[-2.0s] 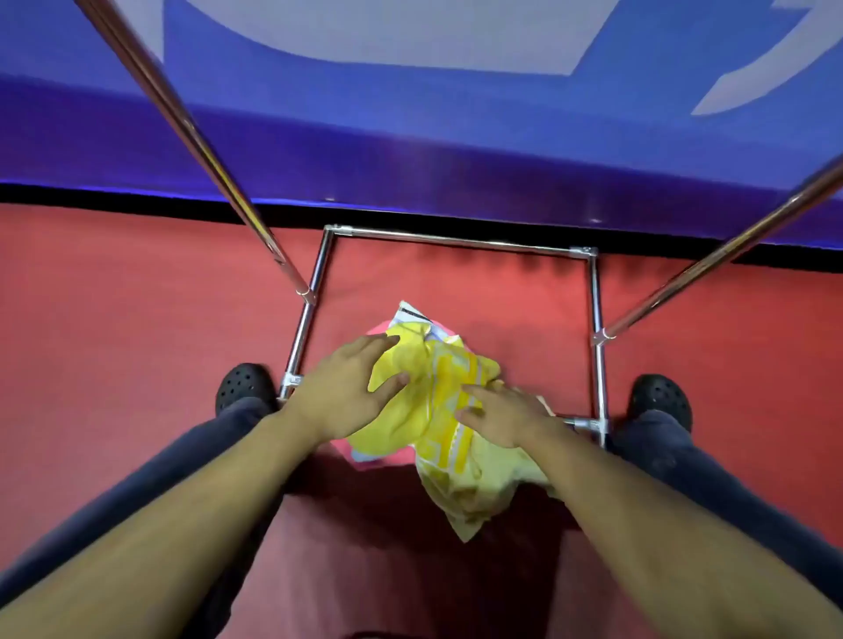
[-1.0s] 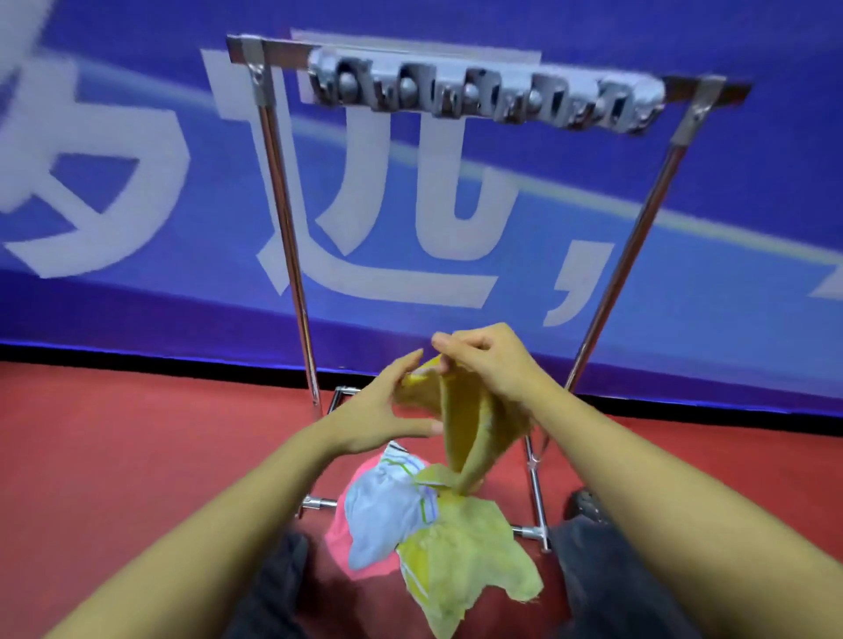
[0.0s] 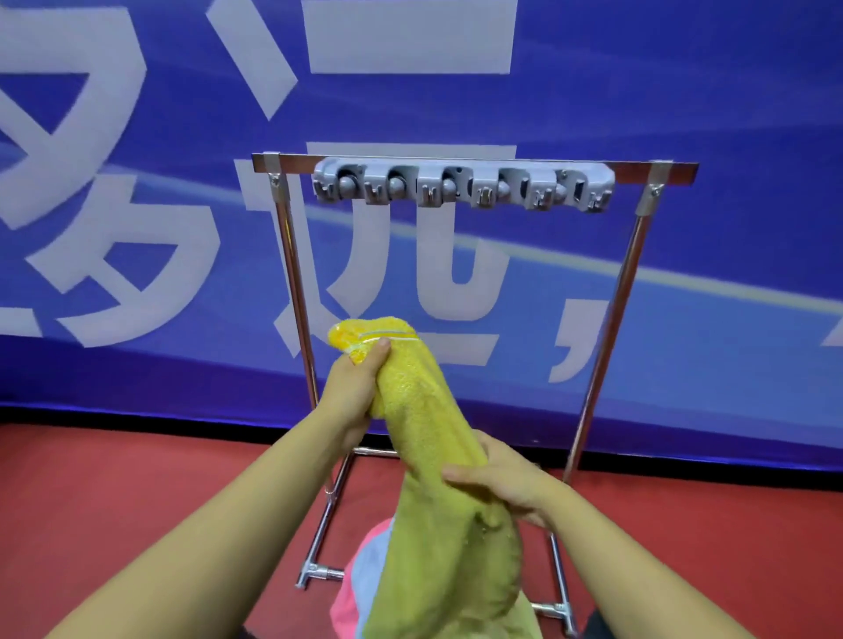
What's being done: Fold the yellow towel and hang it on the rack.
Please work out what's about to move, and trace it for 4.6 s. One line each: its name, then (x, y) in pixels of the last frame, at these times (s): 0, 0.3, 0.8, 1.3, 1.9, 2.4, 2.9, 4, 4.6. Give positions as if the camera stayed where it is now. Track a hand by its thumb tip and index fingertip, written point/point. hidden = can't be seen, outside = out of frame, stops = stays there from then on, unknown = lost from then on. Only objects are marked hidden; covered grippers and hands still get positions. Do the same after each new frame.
yellow patterned towel: (437, 487) (440, 474) (415, 482) (431, 479) (434, 446) (442, 476) (443, 466) (443, 454) (437, 466)
left hand: (387, 340)/(395, 341) (386, 405)/(409, 418) (417, 423)/(424, 429) (416, 420)/(422, 430) (367, 424)/(352, 412) (368, 431)/(368, 410) (354, 425)/(357, 428) (358, 417)/(354, 407) (353, 421)/(352, 420)
right hand: (439, 471)/(441, 444) (437, 434)/(449, 392) (427, 427)/(431, 398) (465, 417)/(458, 416) (514, 429)/(509, 422) (526, 425)/(524, 408) (531, 428)/(528, 422) (536, 418)/(542, 404) (533, 434)/(537, 433)

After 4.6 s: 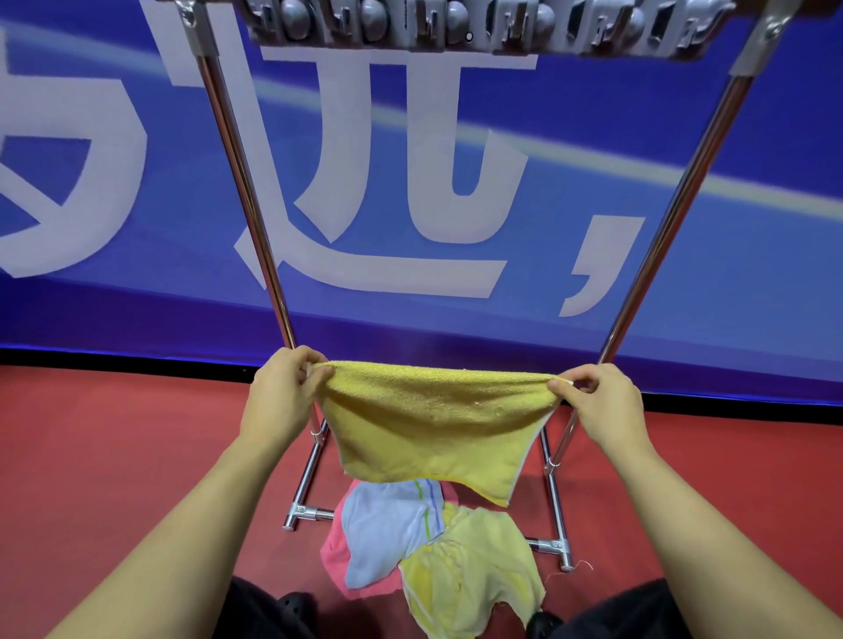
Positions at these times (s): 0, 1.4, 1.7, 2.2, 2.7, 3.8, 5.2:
yellow patterned towel: (435, 424) (431, 440) (431, 455) (440, 441) (447, 457) (453, 435) (457, 434)
left hand: (329, 368)/(327, 368) (318, 374)/(319, 380) (369, 375)/(369, 383) (433, 383)/(434, 386) (420, 364)/(446, 379) (408, 421)/(420, 400) (420, 407)/(420, 399)
right hand: (553, 382)/(558, 381) (543, 382)/(540, 387) (494, 382)/(493, 384) (448, 378)/(443, 380) (446, 381)/(446, 374) (475, 366)/(468, 367) (516, 359)/(507, 359)

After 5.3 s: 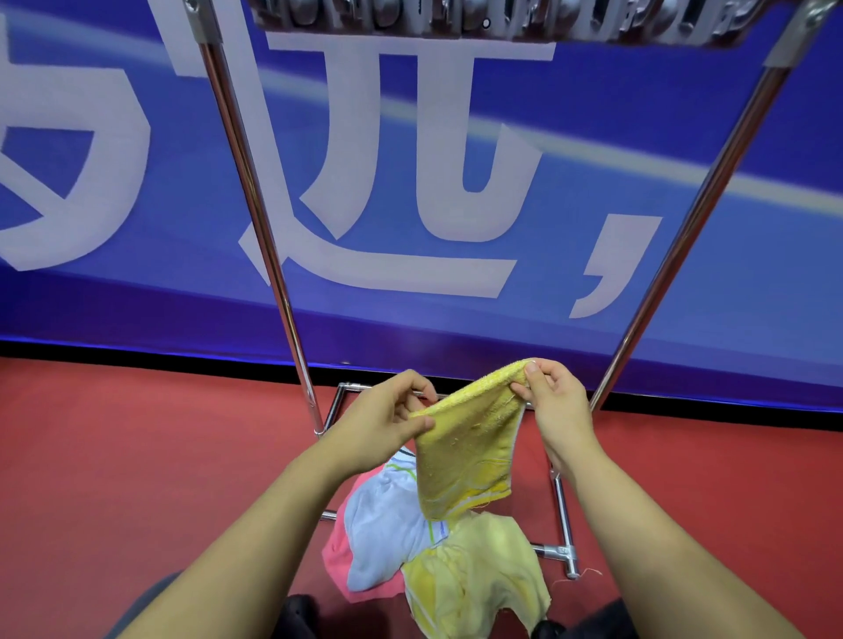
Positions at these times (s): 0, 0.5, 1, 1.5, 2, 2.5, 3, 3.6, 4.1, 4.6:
yellow patterned towel: (468, 444) (480, 467) (444, 465) (433, 472) (435, 476) (441, 453) (452, 452) (444, 449) (457, 407) (468, 381)
left hand: (430, 420)/(436, 401) (441, 471)/(474, 441) (422, 441)/(420, 415) (423, 436)/(429, 421) (409, 419)/(430, 428) (416, 418)/(430, 393) (448, 392)/(429, 361) (458, 385)/(461, 373) (477, 329)/(479, 323) (491, 247)/(495, 254)
right hand: (528, 365)/(519, 365) (508, 376)/(500, 379) (466, 401)/(463, 404) (438, 419)/(436, 420) (436, 423)/(432, 416) (446, 410)/(449, 405) (481, 375)/(482, 370) (458, 389)/(467, 357) (447, 409)/(454, 386) (447, 445)/(455, 398)

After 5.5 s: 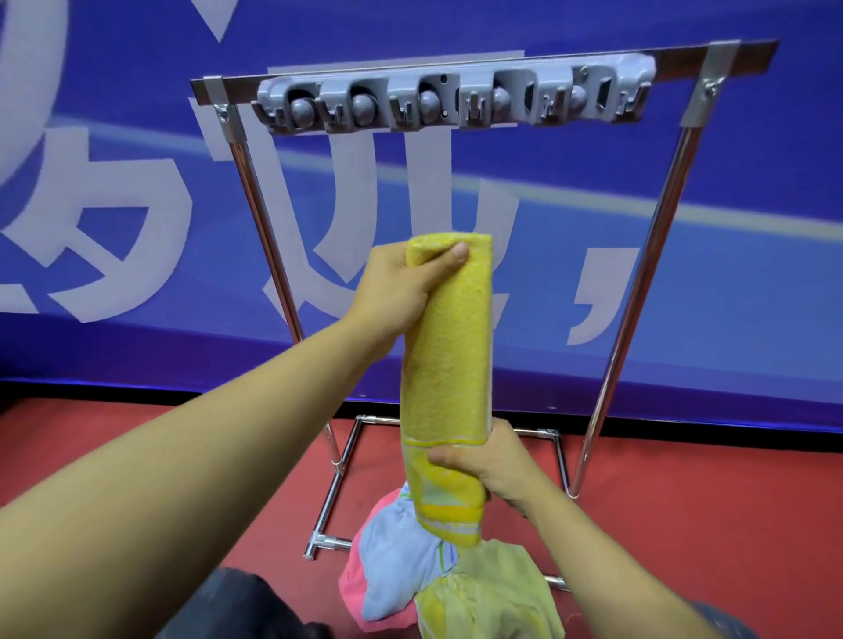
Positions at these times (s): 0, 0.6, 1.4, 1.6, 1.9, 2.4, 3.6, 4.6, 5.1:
yellow patterned towel: (448, 389) (449, 376) (469, 466) (472, 459) (452, 462) (441, 462) (452, 470) (431, 406) (364, 254)
left hand: (463, 248)/(465, 257) (470, 248)/(468, 255) (423, 349)/(475, 389) (415, 366)/(475, 406) (423, 398)/(460, 415) (451, 445)/(456, 429) (445, 499)/(458, 452) (419, 398)/(435, 392) (306, 246)/(332, 273)
right hand: (432, 460)/(437, 434) (438, 419)/(450, 373) (464, 398)/(461, 346) (461, 407)/(462, 350) (444, 418)/(456, 358) (431, 414)/(447, 361) (453, 406)/(461, 420) (427, 402)/(421, 399) (378, 254)/(375, 258)

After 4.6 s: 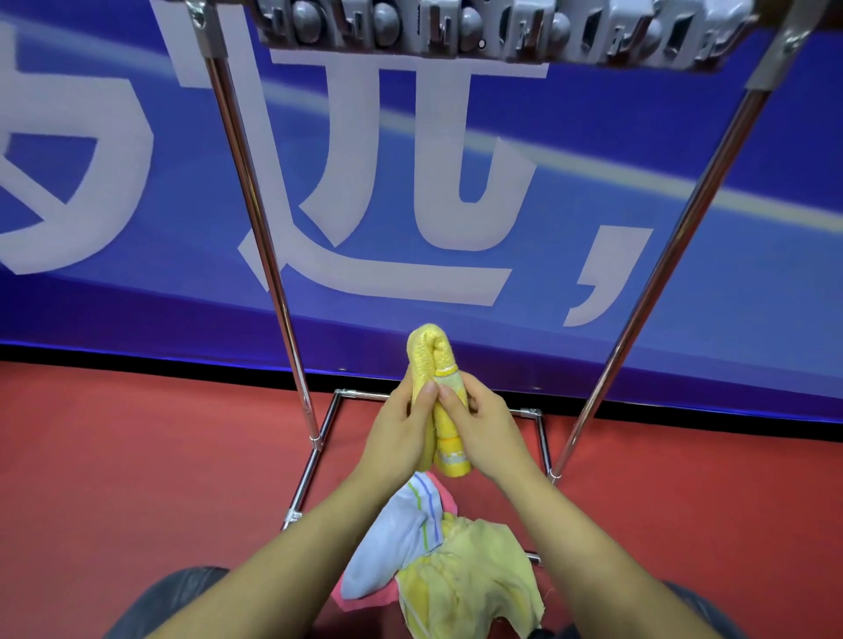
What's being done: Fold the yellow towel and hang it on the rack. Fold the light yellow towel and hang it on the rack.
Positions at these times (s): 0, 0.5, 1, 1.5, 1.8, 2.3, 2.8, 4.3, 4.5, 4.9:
yellow patterned towel: (436, 389) (379, 206) outside (277, 92) (276, 108) stops
light yellow towel: (472, 577) (472, 577) (472, 577) (472, 577) (472, 577) (472, 577) (460, 570) (560, 359) (603, 402) (531, 403)
left hand: (430, 381)/(447, 374) (320, 190)/(349, 228) outside (242, 100)/(269, 109) (283, 221)/(278, 184) (414, 430)/(407, 397) (415, 480)/(406, 466) (474, 312)/(498, 342) (496, 303)/(516, 327) (448, 360)/(502, 399)
right hand: (439, 385)/(430, 381) (408, 208)/(400, 214) outside (286, 106)/(283, 59) (337, 181)/(349, 129) (445, 447)/(447, 411) (461, 570)/(457, 558) (550, 231)/(597, 238) (541, 251)/(574, 235) (528, 241)/(555, 217)

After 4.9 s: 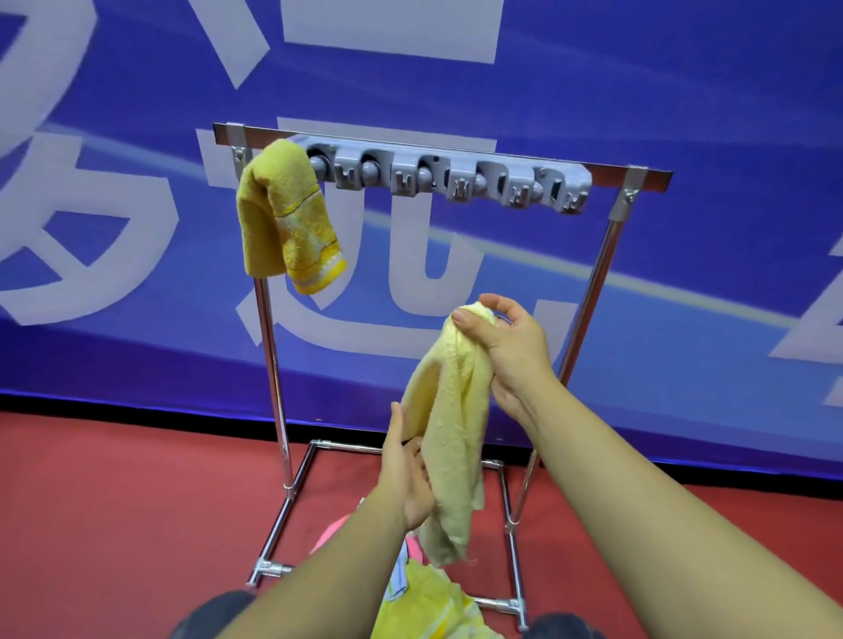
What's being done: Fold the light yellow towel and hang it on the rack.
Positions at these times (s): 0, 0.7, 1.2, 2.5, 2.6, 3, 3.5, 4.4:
light yellow towel: (450, 422) (466, 459) (452, 456) (427, 404) (427, 397) (428, 396) (419, 382) (422, 408)
left hand: (406, 400)/(449, 434) (458, 374)/(474, 396) (462, 382)/(452, 378) (327, 333)/(326, 323) (325, 326)/(326, 322) (320, 317)/(313, 306) (313, 319)/(306, 326) (298, 342)/(294, 350)
right hand: (454, 317)/(473, 302) (479, 362)/(491, 357) (495, 357)/(469, 383) (534, 348)/(537, 332) (536, 344)/(537, 330) (542, 333)/(548, 323) (549, 340)/(554, 347) (548, 360)/(540, 363)

